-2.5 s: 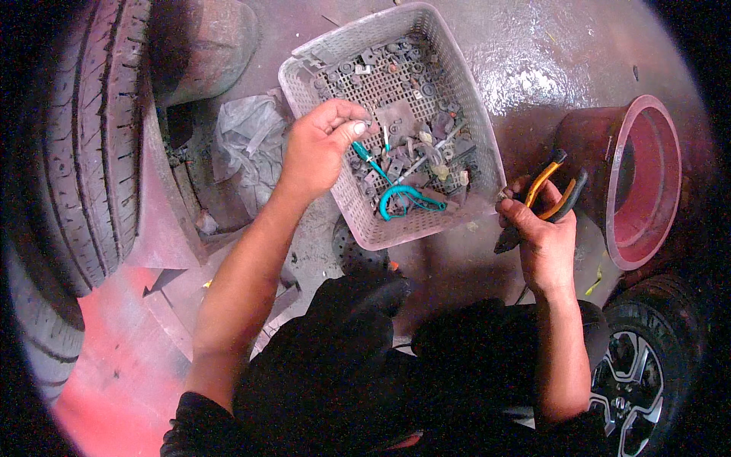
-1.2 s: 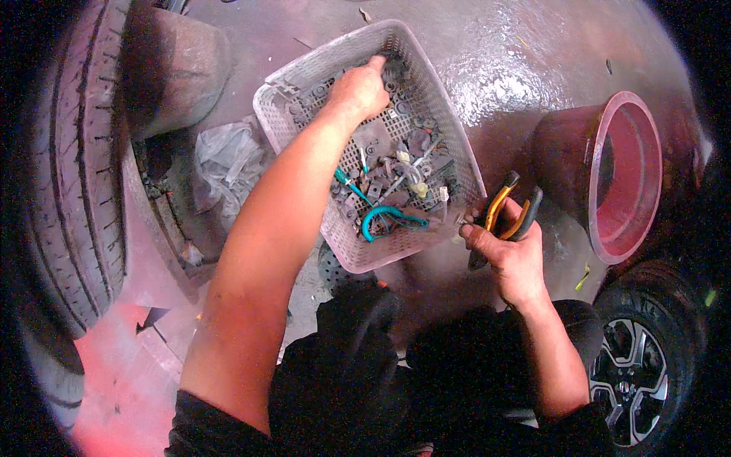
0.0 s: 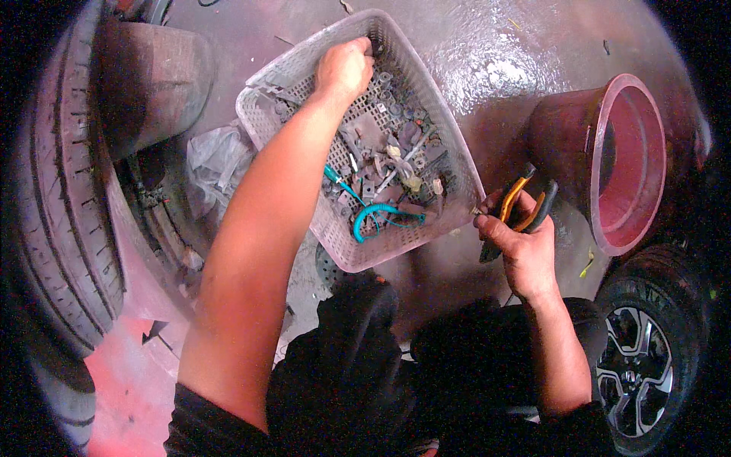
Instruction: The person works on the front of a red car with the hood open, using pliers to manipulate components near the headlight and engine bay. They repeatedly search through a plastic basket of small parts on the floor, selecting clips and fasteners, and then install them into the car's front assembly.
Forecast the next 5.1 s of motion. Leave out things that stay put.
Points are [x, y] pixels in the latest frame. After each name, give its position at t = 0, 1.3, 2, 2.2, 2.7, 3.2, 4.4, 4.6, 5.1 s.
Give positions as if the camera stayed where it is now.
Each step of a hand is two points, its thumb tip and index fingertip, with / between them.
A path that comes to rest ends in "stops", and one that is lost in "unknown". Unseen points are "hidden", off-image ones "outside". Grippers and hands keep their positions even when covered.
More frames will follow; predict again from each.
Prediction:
pliers with yellow and black handles: [514, 215] [515, 213] [513, 219] [509, 217] [519, 223] [505, 216] [530, 352] [518, 410] hidden
small metal bolt: [477, 211] [476, 211] [468, 214] [464, 214] [472, 219] [458, 212] [488, 375] hidden hidden
small dark washer: hidden hidden hidden hidden hidden [408, 110] [489, 377] hidden hidden
left hand: [370, 59]/[367, 53] [376, 95]/[372, 79] [358, 104]/[350, 89] [411, 130]/[394, 113] [378, 124]/[364, 116] [401, 115]/[405, 104] [476, 393]/[496, 366] outside/[492, 450] unknown
right hand: [483, 218]/[489, 210] [480, 220]/[489, 209] [475, 219]/[482, 211] [474, 218]/[481, 208] [482, 225]/[488, 215] [466, 219]/[475, 207] [489, 376]/[491, 361] [482, 434]/[480, 417] unknown

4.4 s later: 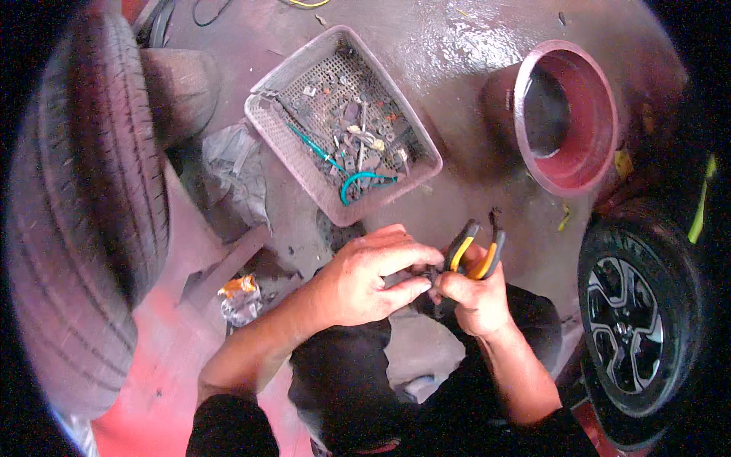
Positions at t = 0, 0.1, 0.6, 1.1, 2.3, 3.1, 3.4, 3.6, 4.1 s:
pliers with yellow and black handles: [468, 260] [465, 308] outside hidden hidden outside outside outside outside
left hand: [424, 288]/[432, 263] [428, 350]/[436, 328] unknown
right hand: [436, 279]/[438, 268] [436, 326]/[434, 314] outside unknown

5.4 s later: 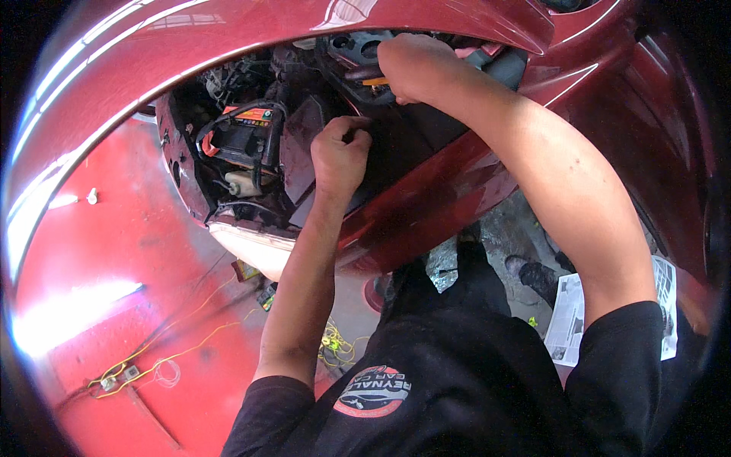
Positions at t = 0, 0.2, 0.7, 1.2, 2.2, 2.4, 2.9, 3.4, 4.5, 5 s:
pliers with yellow and black handles: [371, 78] [370, 82] [367, 80] [356, 79] [386, 62] hidden hidden hidden [417, 54] [423, 39]
left hand: [360, 132]/[364, 121] [355, 130]/[356, 118] [368, 121]/[362, 115] [355, 127]/[353, 119] [378, 117]/[380, 106] [370, 116]/[374, 104] [382, 110]/[382, 98] [394, 117]/[393, 102] [390, 123]/[397, 113] [393, 113]/[387, 105]
right hand: [403, 90]/[402, 72] [400, 83]/[398, 72] [400, 85]/[395, 70] [376, 73]/[374, 68] [403, 63]/[406, 58] [408, 76]/[412, 65] [418, 73]/[427, 61] [433, 85]/[442, 74] [435, 77]/[440, 65] [428, 68]/[440, 54]

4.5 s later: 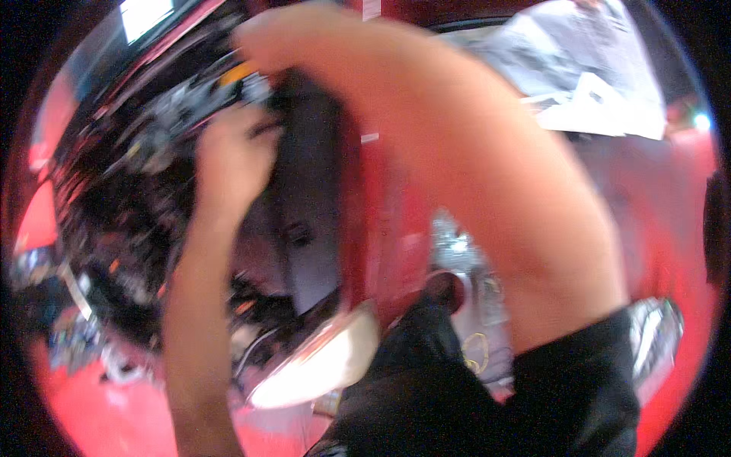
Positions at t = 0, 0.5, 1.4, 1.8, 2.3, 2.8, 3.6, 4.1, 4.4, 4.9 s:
pliers with yellow and black handles: [236, 72] [231, 63] [225, 75] [222, 79] [218, 87] [221, 88] [218, 85] [217, 86] [216, 84] [223, 88]
left hand: [271, 131]/[268, 121] [265, 121]/[254, 121] [257, 140]/[255, 127] [257, 143]/[255, 129] [259, 145]/[258, 133] [261, 141]/[254, 139] [262, 143]/[247, 133] [253, 147]/[243, 138] [263, 139]/[248, 137] [269, 149]/[255, 137]
right hand: [266, 71]/[261, 62] [256, 78]/[253, 62] [264, 92]/[259, 66] [262, 94]/[259, 69] [255, 98]/[252, 78] [251, 85]/[249, 76] [256, 88]/[249, 77] [255, 100]/[248, 72] [252, 97]/[245, 69] [258, 98]/[253, 70]

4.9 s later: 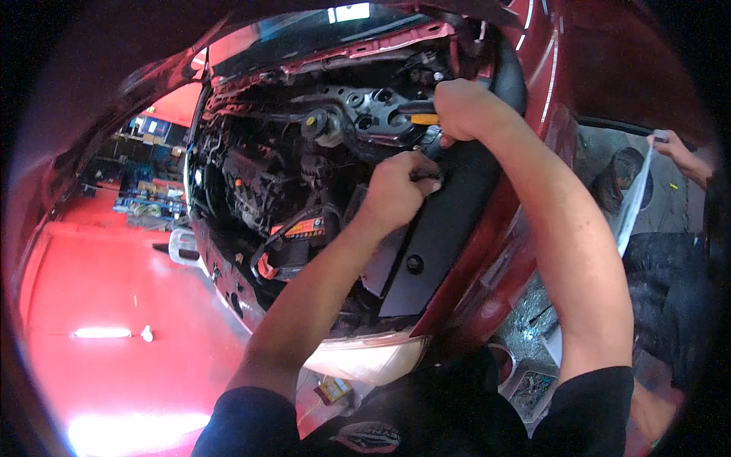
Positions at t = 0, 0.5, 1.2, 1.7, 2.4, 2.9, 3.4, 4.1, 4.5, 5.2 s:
pliers with yellow and black handles: [421, 114] [428, 107] [449, 98] [467, 107] [454, 100] [449, 92] [443, 95] [463, 100] [460, 99] [446, 97]
small metal bolt: [439, 181] hidden hidden hidden hidden [452, 165] [449, 166] hidden hidden hidden
left hand: [438, 188]/[432, 170] [334, 86]/[286, 58] [446, 175]/[442, 164] [464, 179]/[452, 163] [452, 171]/[444, 164] [449, 172]/[448, 156] [446, 170]/[444, 153] [461, 180]/[452, 164] [465, 170]/[452, 160] [448, 159]/[446, 154]
right hand: [447, 140]/[450, 112] [450, 138]/[460, 110] [473, 120]/[475, 98] [484, 137]/[478, 109] [474, 135]/[475, 108] [467, 125]/[471, 99] [463, 118]/[477, 105] [481, 131]/[476, 103] [479, 133]/[476, 105] [463, 129]/[466, 103]

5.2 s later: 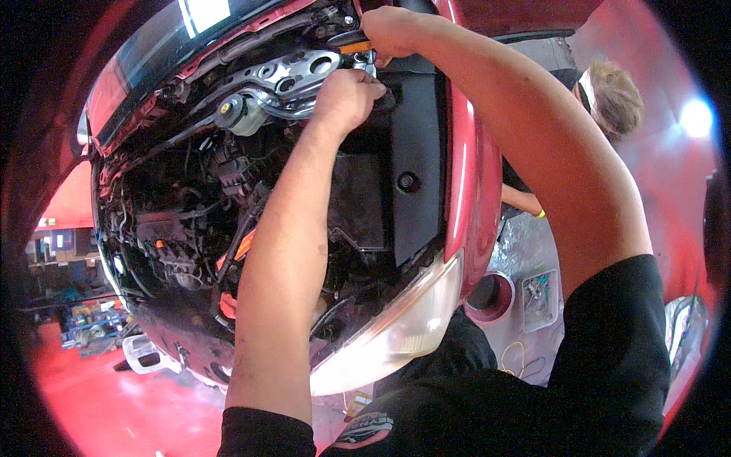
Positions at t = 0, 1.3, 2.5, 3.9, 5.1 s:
pliers with yellow and black handles: [354, 43] [383, 164] [376, 167] [379, 170] [396, 362]
left hand: [380, 90]/[374, 90] [376, 96]/[375, 100] [387, 98]/[369, 99] [390, 98]/[375, 99] [317, 315]/[322, 288]
right hand: [380, 66]/[373, 44] [350, 163]/[389, 134] [346, 167]/[390, 132] [347, 170]/[386, 136] [382, 397]/[378, 366]

